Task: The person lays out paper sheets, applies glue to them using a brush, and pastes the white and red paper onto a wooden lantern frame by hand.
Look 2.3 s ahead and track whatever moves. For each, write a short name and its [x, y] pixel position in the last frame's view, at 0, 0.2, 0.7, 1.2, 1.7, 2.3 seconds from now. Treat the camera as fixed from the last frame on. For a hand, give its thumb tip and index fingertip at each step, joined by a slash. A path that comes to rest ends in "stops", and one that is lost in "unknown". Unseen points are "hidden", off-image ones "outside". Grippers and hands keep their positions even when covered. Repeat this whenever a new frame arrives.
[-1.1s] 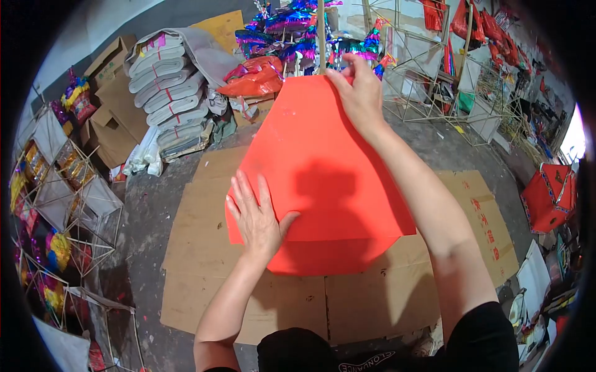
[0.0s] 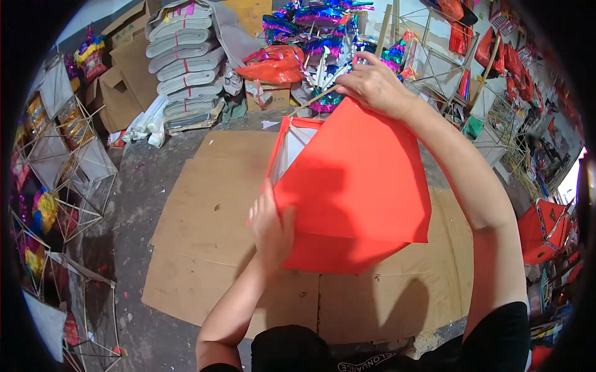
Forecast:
red paper sheet: [352, 177] [352, 176] [351, 180] [360, 166] [364, 171] [378, 182]
left hand: [295, 205]/[267, 182] [275, 190]/[274, 182] [277, 194]/[283, 192] [281, 220]/[269, 191] [275, 218]/[268, 194] [401, 120]/[403, 111]
right hand: [342, 87]/[340, 82] [328, 93]/[320, 84] [316, 98]/[326, 94] [303, 227]/[285, 211] [405, 243]/[418, 211] [408, 230]/[420, 213]

